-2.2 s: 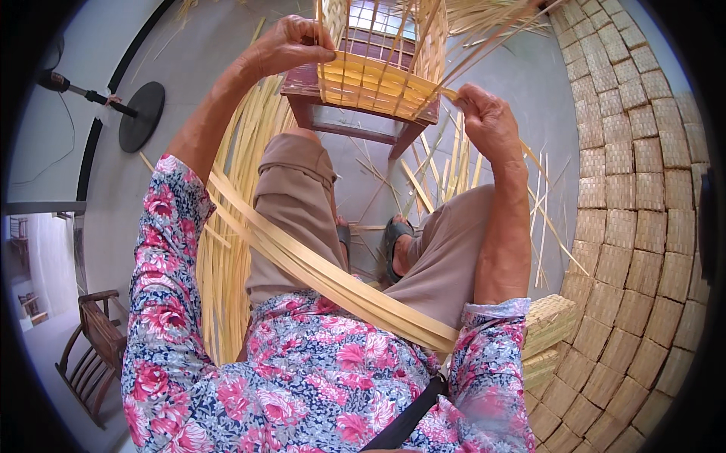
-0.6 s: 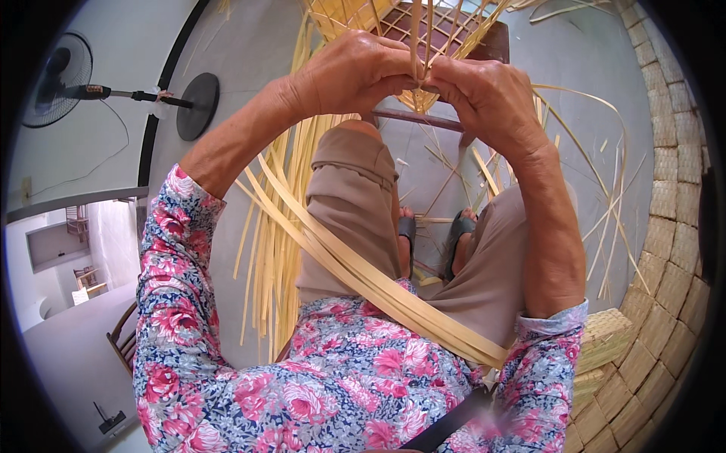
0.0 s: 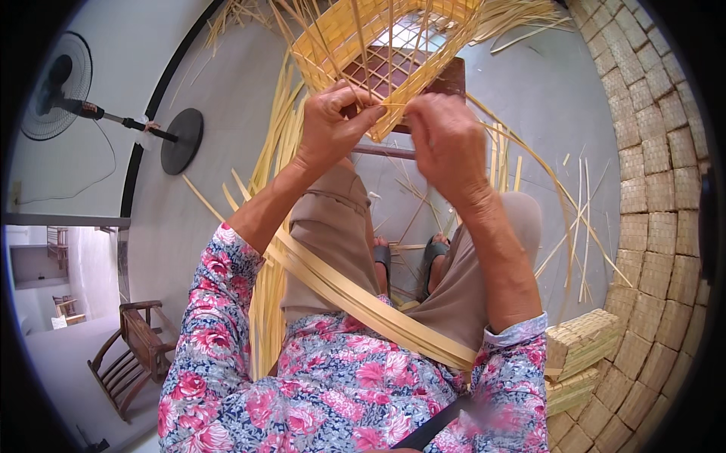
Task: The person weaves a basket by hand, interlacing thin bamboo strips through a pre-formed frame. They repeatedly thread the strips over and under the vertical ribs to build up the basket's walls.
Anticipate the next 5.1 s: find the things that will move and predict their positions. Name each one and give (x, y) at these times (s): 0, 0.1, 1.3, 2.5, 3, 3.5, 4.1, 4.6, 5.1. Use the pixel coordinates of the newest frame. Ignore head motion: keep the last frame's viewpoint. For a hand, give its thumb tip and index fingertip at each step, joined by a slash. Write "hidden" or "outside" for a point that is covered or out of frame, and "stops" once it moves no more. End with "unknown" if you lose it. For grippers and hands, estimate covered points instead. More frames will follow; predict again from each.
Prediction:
partly woven bamboo basket: (383, 54) (382, 54) (377, 36) (389, 47) (371, 53) (383, 48) (378, 34) (383, 37) (370, 57)
flat bamboo weaving strip: (482, 108) (481, 122) (474, 155) (469, 38) (465, 68) (493, 82) (500, 163) (524, 71) (468, 82)
left hand: (378, 111)/(373, 109) (376, 107)/(370, 106) (367, 107)/(360, 105) (329, 101)/(326, 104) (295, 151)/(287, 139) (400, 81)/(409, 64) (401, 76)/(396, 67) (397, 58)/(392, 56) (343, 76)/(346, 74)
right hand: (412, 122)/(409, 114) (406, 133)/(401, 128) (435, 43)/(421, 45) (458, 61)/(451, 65) (466, 71)/(460, 73) (483, 87)/(488, 76) (408, 54)/(399, 41) (435, 65)/(420, 68) (477, 79)/(468, 85)

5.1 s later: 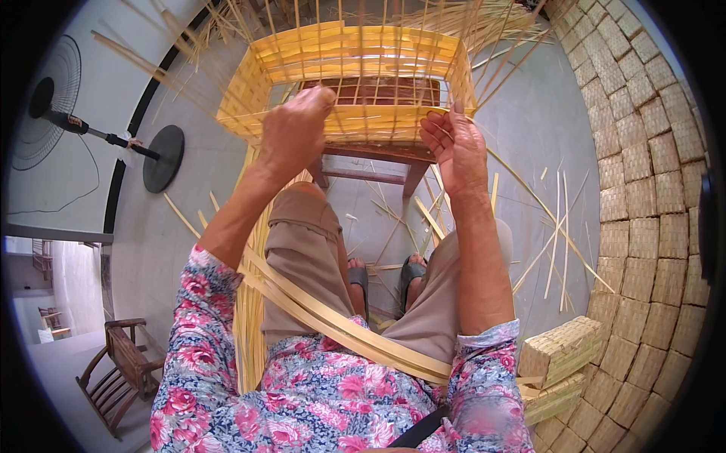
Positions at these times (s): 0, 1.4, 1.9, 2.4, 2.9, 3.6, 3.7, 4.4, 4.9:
partly woven bamboo basket: (352, 85) (308, 89) (315, 92) (313, 94) (317, 93) (313, 100) (316, 100) (318, 100) (310, 108)
flat bamboo weaving strip: (445, 110) (449, 218) (454, 181) (494, 90) (504, 159) (474, 181) (475, 182) (476, 161) (465, 133)
left hand: (325, 104)/(328, 102) (374, 116)/(364, 112) (371, 117)/(360, 115) (370, 97)/(367, 97) (307, 111)/(313, 94) (363, 134)/(359, 127) (360, 132)/(356, 126) (354, 139)/(357, 134) (345, 161)/(345, 154)
right hand: (454, 106)/(445, 112) (364, 119)/(366, 105) (452, 89)/(441, 88) (470, 109)/(458, 102) (420, 126)/(422, 122) (375, 147)/(378, 144) (375, 146)/(377, 143) (379, 140)/(379, 139) (355, 152)/(391, 142)

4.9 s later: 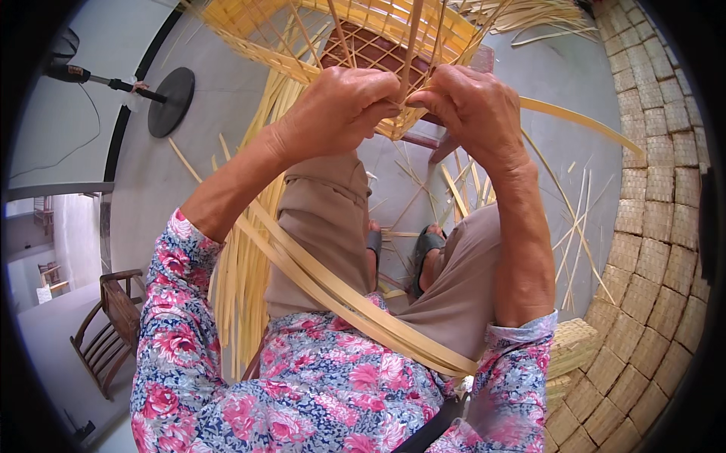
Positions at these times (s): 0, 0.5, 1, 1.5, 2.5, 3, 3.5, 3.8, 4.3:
partly woven bamboo basket: (357, 40) (341, 20) (354, 7) (370, 1) (384, 19) (384, 21) (386, 23) (377, 27) (354, 26)
flat bamboo weaving strip: (539, 106) (491, 39) (516, 197) (489, 250) (505, 178) (504, 79) (549, 62) (515, 38) (490, 60)
left hand: (393, 108)/(394, 100) (368, 88)/(360, 88) (375, 99)/(370, 94) (386, 105)/(380, 97) (371, 101)/(373, 85) (368, 93)/(367, 85) (366, 87)/(366, 82) (362, 84)/(356, 83) (297, 80)/(294, 81)
right hand: (408, 99)/(448, 97) (410, 102)/(405, 93) (432, 66)/(406, 49) (439, 61)/(423, 82) (499, 50)/(475, 41) (517, 62)/(502, 57) (521, 55)/(497, 73) (525, 69)/(484, 47) (469, 58)/(464, 50)

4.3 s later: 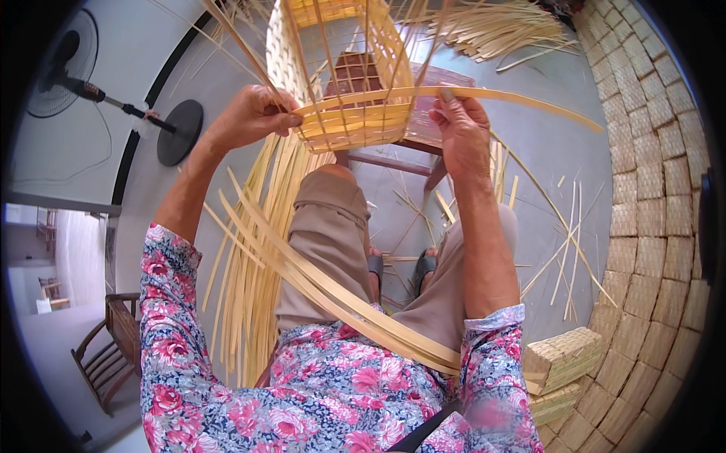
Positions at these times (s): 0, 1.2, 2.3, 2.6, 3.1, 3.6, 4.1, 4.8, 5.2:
partly woven bamboo basket: (346, 70) (375, 82) (384, 89) (379, 83) (383, 85) (377, 86) (371, 76) (366, 62) (363, 83)
flat bamboo weaving strip: (465, 92) (470, 102) (474, 107) (469, 104) (464, 116) (463, 120) (485, 130) (492, 161) (475, 122)
left hand: (300, 120)/(296, 121) (322, 89)/(300, 59) (320, 100)/(311, 101) (319, 103)/(326, 85) (315, 69)/(311, 57) (307, 84)/(293, 66) (400, 110)/(397, 94) (378, 118)/(376, 111) (361, 144)/(360, 138)
right hand: (447, 92)/(442, 85) (476, 106)/(466, 103) (485, 109)/(476, 104) (482, 108)/(474, 102) (465, 118)/(456, 109) (445, 118)/(438, 110) (421, 114)/(414, 109) (393, 123)/(411, 127) (377, 140)/(413, 130)

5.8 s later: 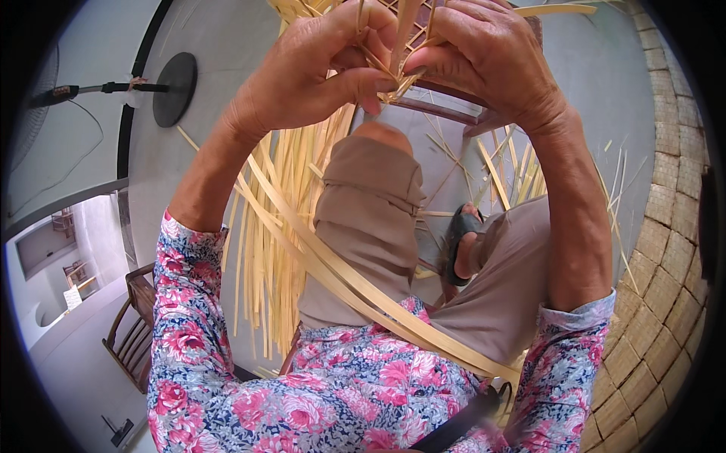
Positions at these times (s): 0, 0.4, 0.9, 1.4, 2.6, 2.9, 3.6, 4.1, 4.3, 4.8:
partly woven bamboo basket: (380, 28) outside outside outside outside outside outside outside outside outside
flat bamboo weaving strip: (528, 11) (563, 33) (207, 68) (209, 113) (519, 2) outside (451, 3) (446, 4) (450, 5) (479, 9)
left hand: (383, 77)/(392, 42) (385, 51)/(379, 36) (389, 48)/(373, 36) (396, 49)/(379, 31) (376, 29)/outside (357, 26)/outside (311, 7)/outside outside (333, 20)/(282, 14) (424, 10)/outside
right hand: (411, 70)/(451, 44) (456, 34)/(474, 32) (496, 13)/(483, 22) (421, 14)/(411, 18) outside outside outside/(470, 7) outside/(466, 6) outside/(467, 10) (481, 17)/(485, 11)

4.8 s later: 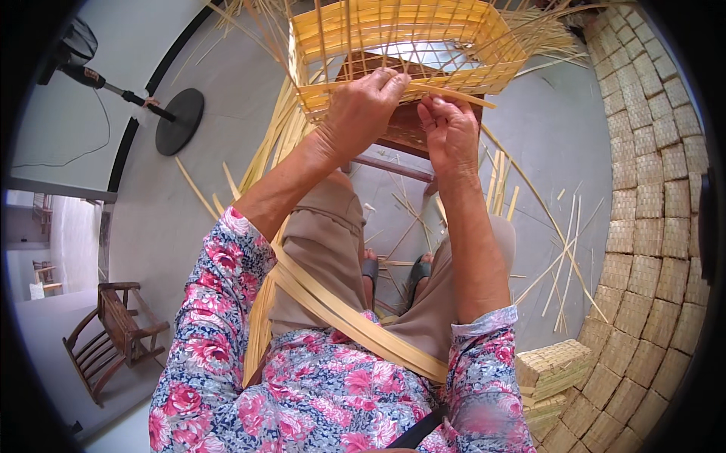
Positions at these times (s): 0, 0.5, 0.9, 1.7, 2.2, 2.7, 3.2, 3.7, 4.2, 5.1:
partly woven bamboo basket: (406, 57) (406, 39) (403, 43) (405, 46) (389, 69) (390, 70) (388, 61) (383, 56) (385, 60) (386, 53)
flat bamboo weaving strip: (437, 91) (446, 109) (435, 111) (423, 73) (434, 100) (434, 103) (432, 105) (418, 100) (430, 85) (432, 81)
left hand: (394, 93)/(406, 78) (402, 87)/(398, 79) (403, 86)/(399, 79) (392, 66)/(396, 40) (366, 118)/(367, 100) (403, 94)/(408, 84) (403, 92)/(405, 83) (403, 89)/(402, 83) (412, 73)/(408, 70) (405, 78)/(404, 79)
right hand: (439, 96)/(443, 91) (433, 77)/(424, 61) (426, 72)/(420, 68) (430, 82)/(426, 79) (454, 100)/(445, 106) (440, 109)/(436, 104) (458, 101)/(458, 104) (430, 79)/(432, 80) (455, 96)/(444, 98) (455, 82)/(465, 92)

